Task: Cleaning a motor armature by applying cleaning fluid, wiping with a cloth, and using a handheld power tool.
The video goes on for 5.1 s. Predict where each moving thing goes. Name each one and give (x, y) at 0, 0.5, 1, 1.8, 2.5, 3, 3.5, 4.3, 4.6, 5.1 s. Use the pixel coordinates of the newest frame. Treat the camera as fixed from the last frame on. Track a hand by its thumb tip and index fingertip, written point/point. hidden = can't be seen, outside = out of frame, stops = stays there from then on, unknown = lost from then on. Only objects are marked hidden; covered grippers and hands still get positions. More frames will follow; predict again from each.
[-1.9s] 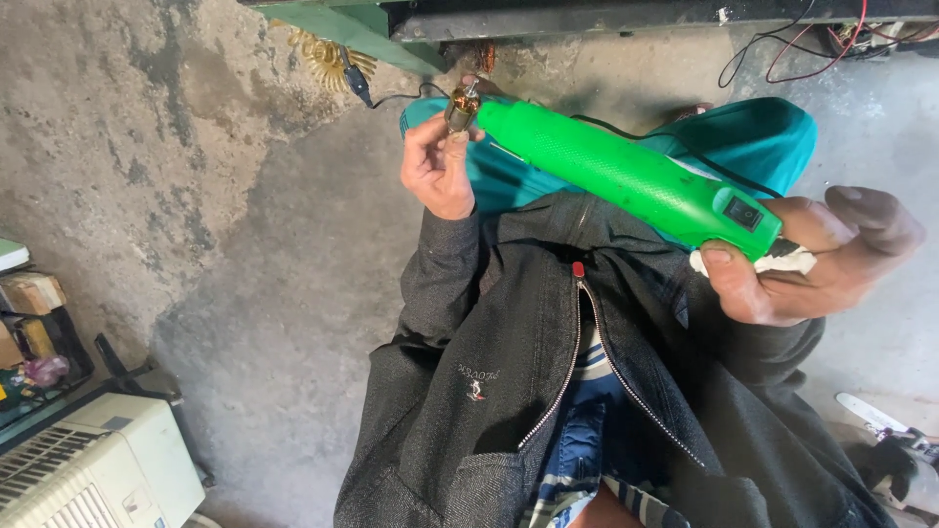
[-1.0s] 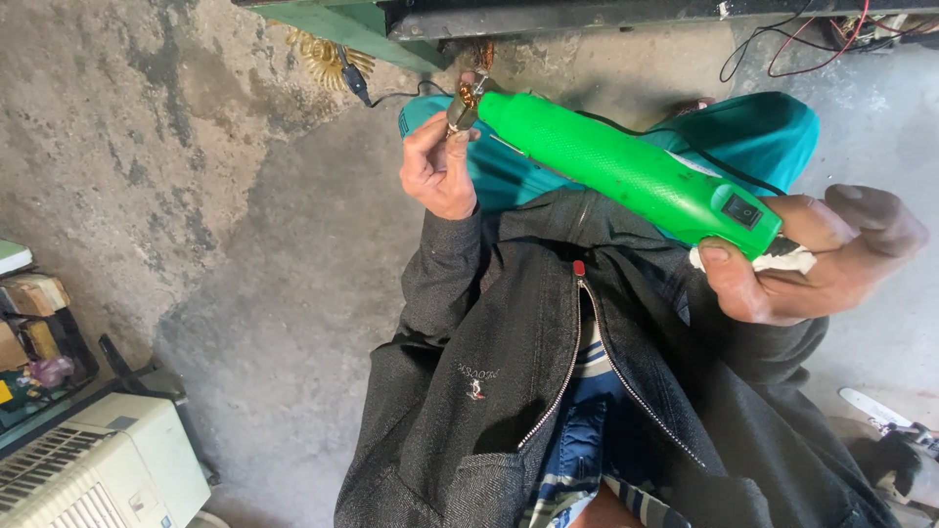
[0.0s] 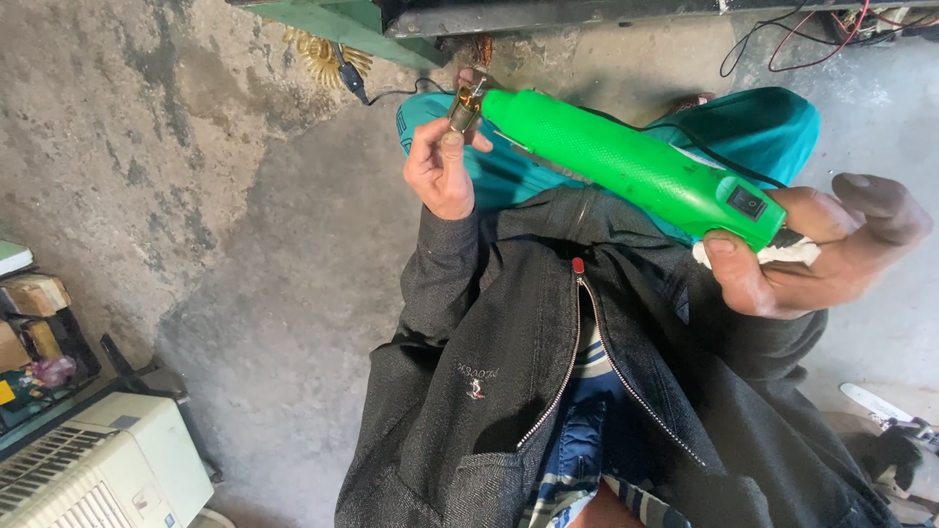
small motor armature: (465, 111) (461, 112) (458, 112) (454, 115) (464, 110) (467, 107) (469, 106) (467, 94) (470, 92) (475, 96)
left hand: (452, 136)/(459, 120) (446, 137)/(463, 123) (444, 134)/(473, 135) (443, 135)/(473, 141) (449, 134)/(474, 138) (453, 133)/(473, 128) (455, 133)/(477, 129) (456, 132)/(472, 127) (460, 132)/(479, 129) (462, 132)/(486, 133)
right hand: (721, 234)/(779, 219) (718, 232)/(777, 218) (715, 228)/(766, 206) (712, 234)/(768, 209) (718, 241)/(753, 229) (713, 238)/(768, 223) (719, 240)/(743, 228) (723, 220)/(758, 219) (724, 209)/(763, 208) (721, 210)/(764, 200)

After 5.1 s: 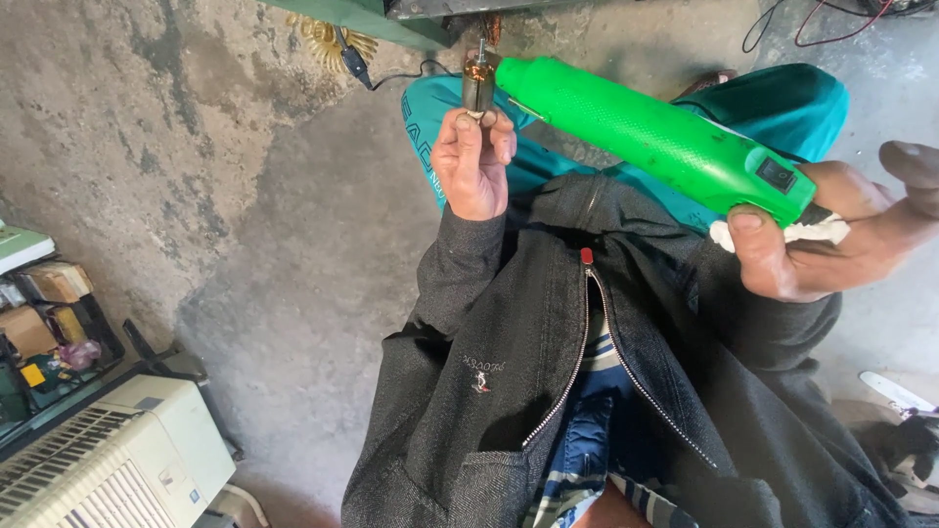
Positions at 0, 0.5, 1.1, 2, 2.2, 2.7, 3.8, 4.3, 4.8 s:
left hand: (465, 122)/(490, 122) (464, 123)/(493, 126) (465, 124)/(498, 130) (467, 119)/(497, 123) (471, 119)/(493, 121) (475, 119)/(480, 105) (470, 124)/(463, 111) (462, 128)/(484, 118) (454, 128)/(490, 126)
right hand: (739, 204)/(787, 192) (743, 214)/(788, 211) (742, 211)/(789, 195) (739, 215)/(778, 211) (737, 215)/(776, 206) (742, 216)/(782, 211) (741, 220)/(786, 205) (745, 216)/(831, 173) (742, 207)/(844, 170)

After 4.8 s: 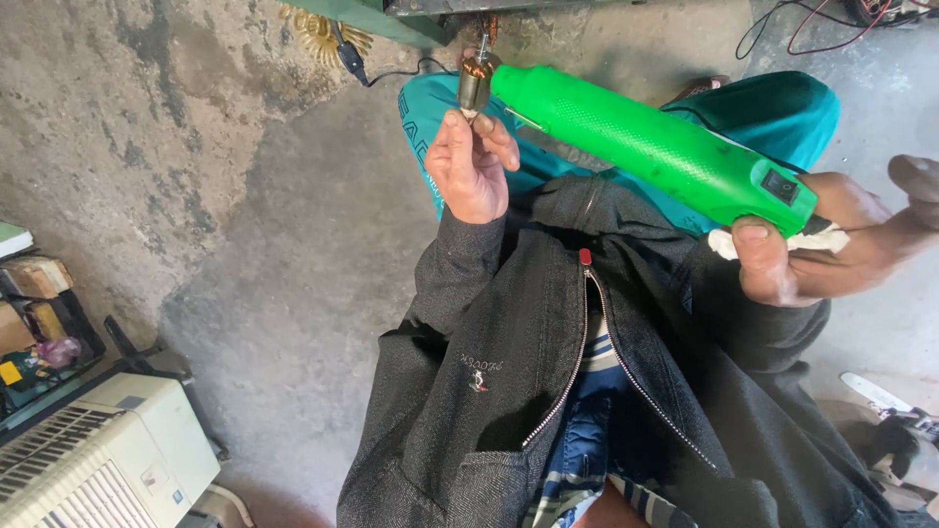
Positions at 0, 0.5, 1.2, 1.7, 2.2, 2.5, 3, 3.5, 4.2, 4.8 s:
white cloth: (816, 241) (815, 237) (816, 232) (822, 240) (813, 239) (819, 242) (842, 244) (829, 246) stops
left hand: (457, 127)/(493, 127) (449, 128)/(491, 136) (455, 122)/(498, 135) (468, 116)/(484, 109) (479, 111)/(479, 102) (480, 112)/(481, 101) (469, 114)/(498, 120) (458, 118)/(491, 136) (458, 112)/(482, 115) (478, 115)/(478, 106)
right hand: (743, 212)/(844, 178) (741, 211)/(853, 161) (744, 206)/(781, 205) (754, 215)/(787, 214) (747, 211)/(792, 186) (747, 221)/(852, 204) (772, 221)/(883, 202) (764, 226)/(838, 194) (773, 222)/(805, 196) (761, 221)/(808, 210)

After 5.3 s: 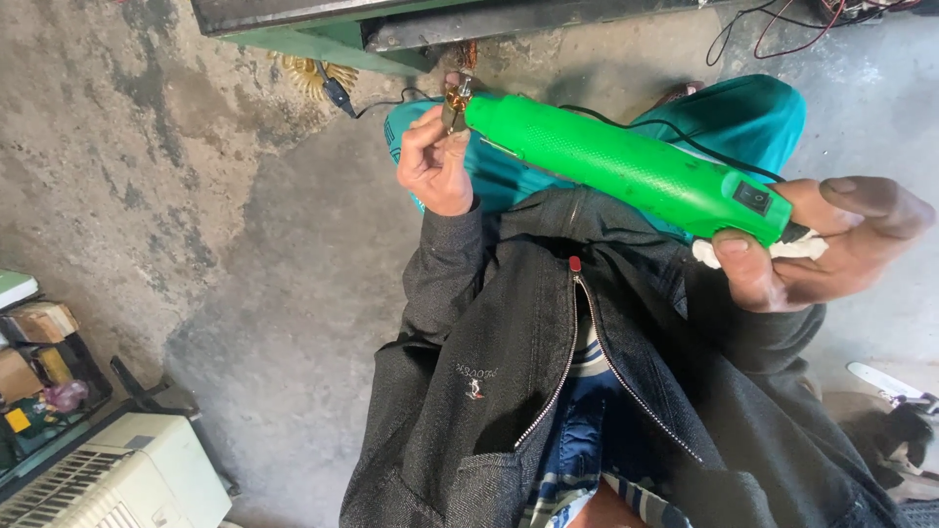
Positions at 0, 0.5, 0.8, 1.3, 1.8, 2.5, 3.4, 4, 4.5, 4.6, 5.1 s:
white cloth: (798, 248) (808, 248) (806, 246) (792, 241) (793, 242) (797, 247) (805, 260) (799, 276) (789, 274) (782, 270) (779, 266)
left hand: (460, 132)/(449, 123) (454, 143)/(469, 126) (440, 142)/(460, 124) (441, 143)/(474, 144) (442, 143)/(464, 162) (441, 142)/(460, 135) (460, 135)/(462, 113) (458, 125)/(451, 105) (454, 127)/(444, 108) (453, 129)/(443, 109) (448, 131)/(440, 114)
right hand: (730, 232)/(831, 206) (738, 226)/(844, 196) (734, 226)/(832, 205) (722, 225)/(777, 210) (725, 228)/(765, 207) (731, 231)/(768, 221) (755, 259)/(801, 250) (733, 242)/(823, 231) (723, 239)/(826, 221) (711, 242)/(805, 214) (713, 240)/(759, 214)

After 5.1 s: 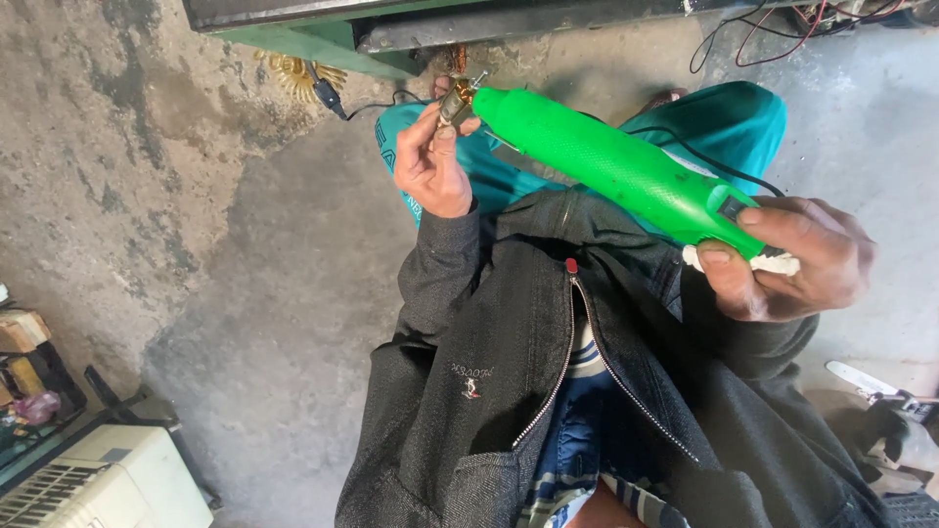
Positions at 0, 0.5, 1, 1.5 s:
left hand: (444, 132)/(437, 115) (447, 131)/(441, 113) (444, 135)/(450, 115) (454, 134)/(459, 120)
right hand: (709, 239)/(752, 214) (709, 241)/(756, 213) (718, 238)/(794, 209) (716, 235)/(797, 205)

